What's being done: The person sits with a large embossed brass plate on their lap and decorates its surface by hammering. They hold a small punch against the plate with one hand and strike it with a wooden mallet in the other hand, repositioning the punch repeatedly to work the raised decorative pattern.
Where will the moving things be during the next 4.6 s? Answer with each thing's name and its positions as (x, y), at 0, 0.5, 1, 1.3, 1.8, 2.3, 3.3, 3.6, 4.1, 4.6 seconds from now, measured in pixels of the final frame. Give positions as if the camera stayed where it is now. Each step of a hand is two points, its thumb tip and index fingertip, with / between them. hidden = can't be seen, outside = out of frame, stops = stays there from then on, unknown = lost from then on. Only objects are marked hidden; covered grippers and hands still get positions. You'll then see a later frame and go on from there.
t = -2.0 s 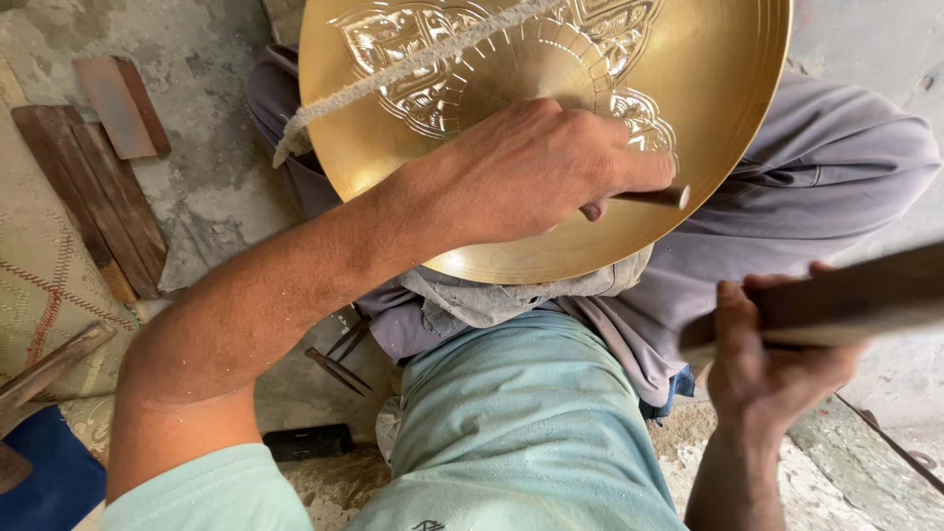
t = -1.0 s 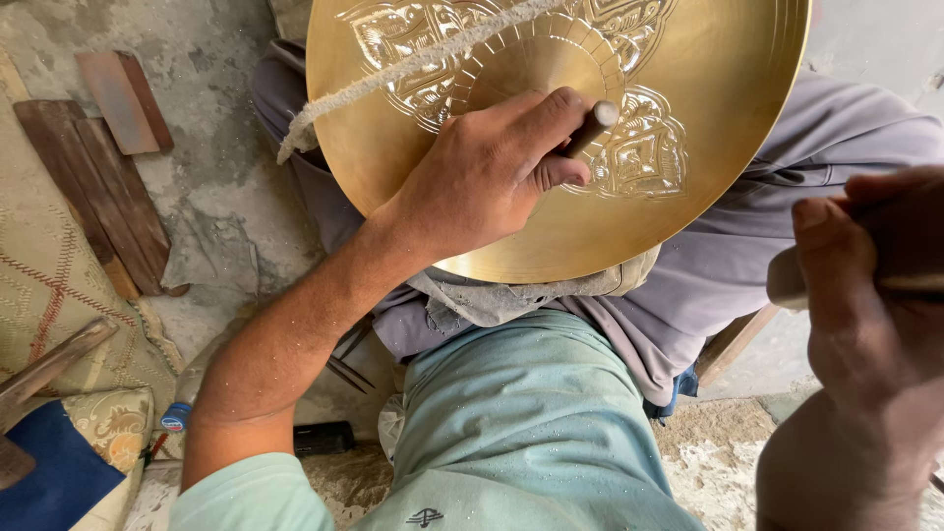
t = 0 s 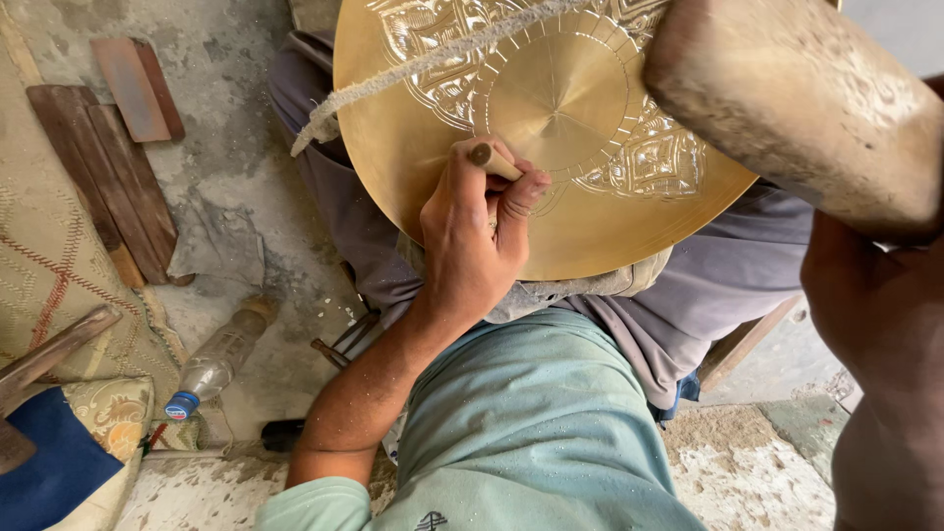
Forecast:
engraved brass plate: (568, 100) (568, 100) (568, 100) (568, 100) (568, 100) (568, 100) (568, 100) (589, 101) (526, 80) (566, 77)
wooden mallet: (819, 125) (708, 125) (796, 206) (838, 308) (867, 287) (879, 303) (883, 356) (883, 342) (864, 309) (865, 278)
small metal punch: (499, 167) (525, 169) (636, 187) (661, 228) (286, 190) (350, 303) (287, 349) (364, 268) (387, 281) (389, 228)
left hand: (539, 172)/(513, 159) (551, 178)/(534, 171) (603, 189)/(642, 158) (614, 212)/(640, 207) (333, 165)/(303, 156) (370, 288)/(354, 262) (310, 327)/(305, 292) (384, 239)/(362, 200) (413, 280)/(390, 247) (410, 228)/(369, 185)
right hand: (828, 210)/(836, 186) (839, 148)/(794, 94) (843, 235)/(863, 212) (723, 298)/(765, 290) (794, 266)/(841, 257) (806, 273)/(833, 271) (831, 324)/(852, 307) (824, 320)/(844, 304) (805, 293)/(824, 281) (810, 266)/(831, 262)

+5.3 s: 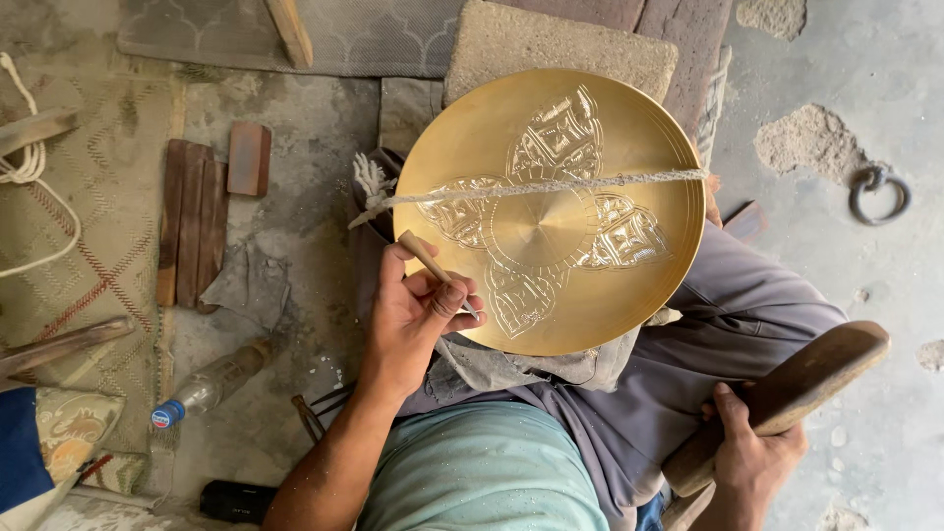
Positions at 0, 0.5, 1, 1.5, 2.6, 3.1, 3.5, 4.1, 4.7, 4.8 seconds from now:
wooden mallet: (779, 401) (770, 403) (736, 278) (714, 258) (699, 303) (705, 288) (692, 265) (682, 267) (661, 290) (721, 264)
small metal punch: (437, 271) (492, 269) (534, 281) (531, 284) (511, 281) (532, 286) (529, 286) (529, 286) (525, 292) (531, 287)
left hand: (454, 286)/(434, 268) (516, 288)/(495, 249) (552, 300)/(537, 275) (548, 299)/(533, 285) (529, 298)/(520, 263) (537, 302)/(536, 275) stops
right hand: (724, 385)/(734, 392) (716, 392)/(751, 386) (784, 337)/(798, 260) (719, 282)/(745, 204) (769, 329)/(730, 261) (740, 335)/(728, 246) (735, 321)/(705, 245) (714, 303)/(721, 223) (724, 315)/(708, 241) (716, 316)/(730, 236)

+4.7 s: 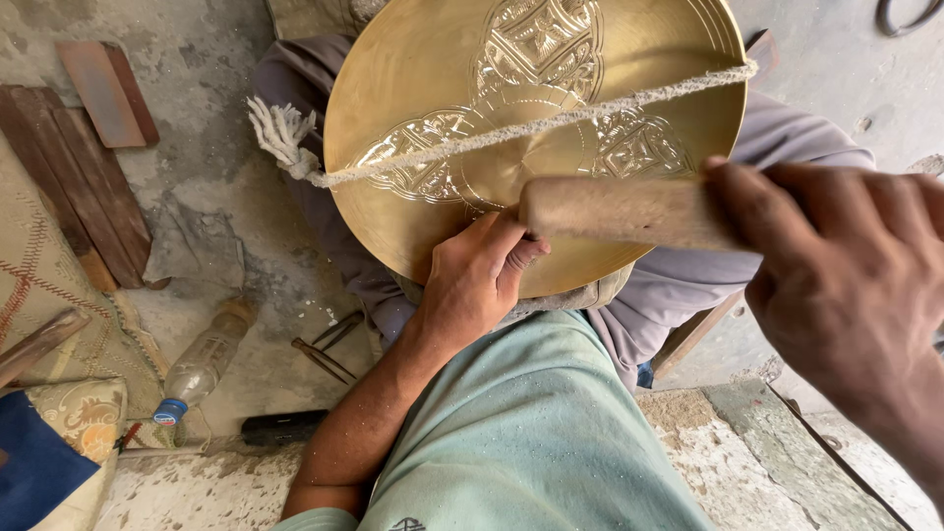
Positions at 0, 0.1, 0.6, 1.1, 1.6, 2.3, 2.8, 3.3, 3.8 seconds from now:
wooden mallet: (693, 214) (767, 175) (692, 218) (700, 223) (770, 173) (746, 162) (784, 126) (726, 158) (699, 207)
right hand: (764, 233)/(759, 156) (755, 234)/(784, 143) (768, 233)/(769, 151) (760, 249)/(739, 196) (721, 251)/(751, 168) (728, 219)/(760, 133) (733, 225)/(769, 140) (754, 223)/(746, 149) (754, 229)/(758, 154)

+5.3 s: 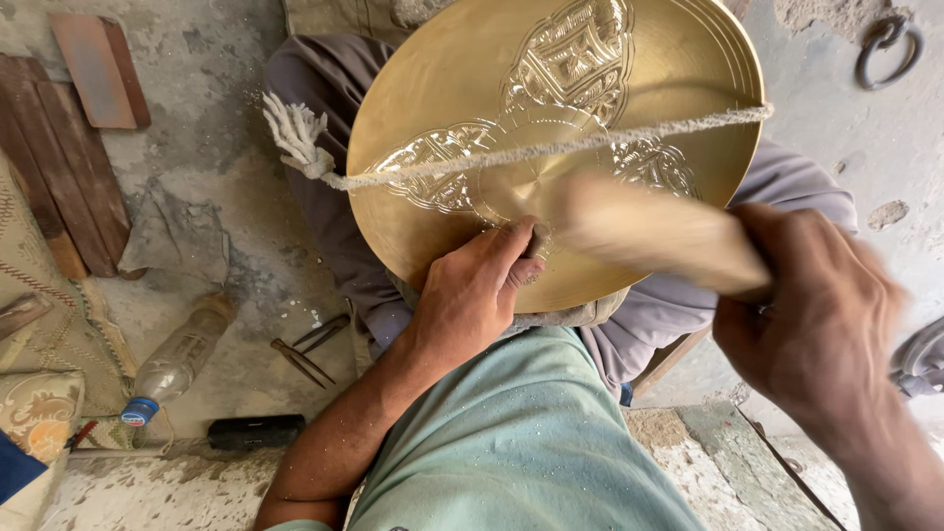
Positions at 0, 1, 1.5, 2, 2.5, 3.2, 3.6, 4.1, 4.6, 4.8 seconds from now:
wooden mallet: (701, 245) (697, 253) (690, 280) (705, 251) (691, 247) (716, 217) (686, 241) (735, 210) (682, 245) (687, 262)
small metal punch: (537, 239) (537, 237) (530, 252) (522, 242) (520, 245) (519, 244) (520, 244) (522, 243) (526, 244) (508, 244)
left hand: (542, 266)/(533, 234) (538, 266)/(528, 240) (534, 263)/(531, 233) (533, 272)/(520, 243) (526, 272)/(518, 238) (525, 270)/(518, 230) (525, 269)/(519, 232) (527, 268)/(523, 230) (530, 268)/(521, 240) (519, 264)/(514, 232)
right hand: (723, 268)/(744, 222) (736, 287)/(728, 241) (737, 299)/(725, 251) (742, 292)/(752, 215) (707, 284)/(734, 213) (715, 289)/(730, 205) (709, 284)/(734, 213) (703, 294)/(735, 218) (707, 273)/(710, 223) (748, 296)/(733, 233)

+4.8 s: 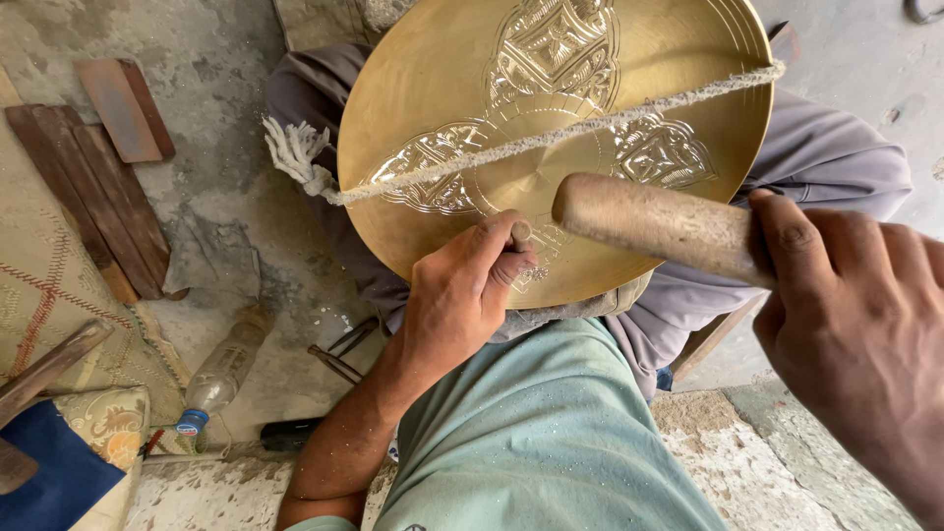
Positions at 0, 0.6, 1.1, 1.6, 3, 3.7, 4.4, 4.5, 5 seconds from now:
wooden mallet: (715, 239) (721, 206) (744, 183) (765, 169) (727, 220) (718, 192) (771, 191) (685, 237) (679, 247)
right hand: (787, 269)/(764, 203) (754, 253)/(776, 171) (728, 257)/(758, 175) (755, 262)/(752, 175) (755, 260)/(772, 198) (738, 260)/(744, 186) (726, 256)/(767, 179) (735, 257)/(748, 190) (745, 272)/(745, 208)

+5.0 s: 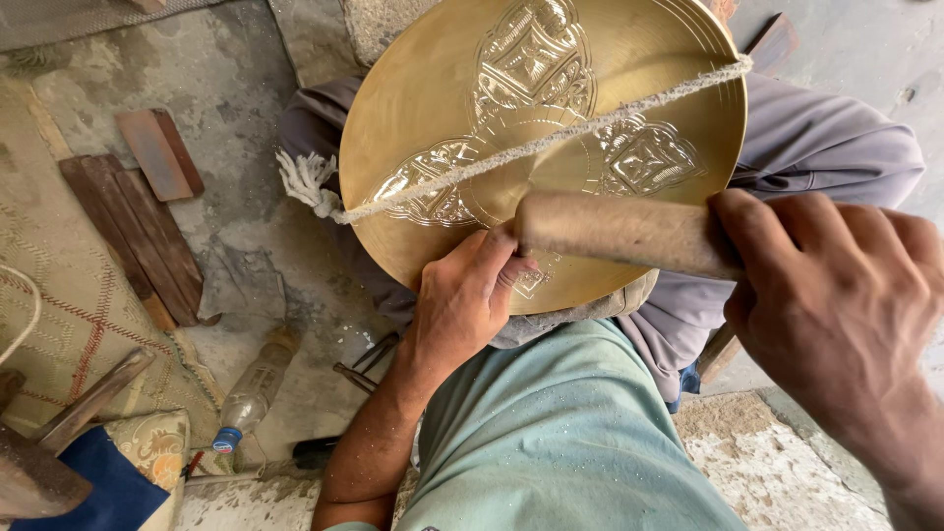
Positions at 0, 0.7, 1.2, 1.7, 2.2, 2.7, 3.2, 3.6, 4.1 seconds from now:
wooden mallet: (681, 239) (846, 199) (725, 200) (663, 250) (603, 197) (619, 238) (727, 177) (609, 210) (629, 183)
small metal punch: (521, 251) (496, 244) (535, 250) (532, 256) (533, 241) (523, 253) (530, 239) stops
left hand: (532, 258)/(525, 222) (531, 266)/(502, 230) (551, 278)/(531, 249) (548, 273)/(528, 250) (549, 266)/(531, 242) (543, 266)/(523, 248) (544, 262)/(527, 230) (542, 263)/(527, 239) (539, 261)/(526, 229)
right hand: (750, 258)/(742, 195) (743, 292)/(810, 263) (687, 282)/(753, 212) (704, 274)/(709, 224) (663, 258)/(692, 235) (683, 265)/(705, 241) (666, 269)/(722, 202) (668, 252)/(701, 232) (669, 273)/(705, 227)

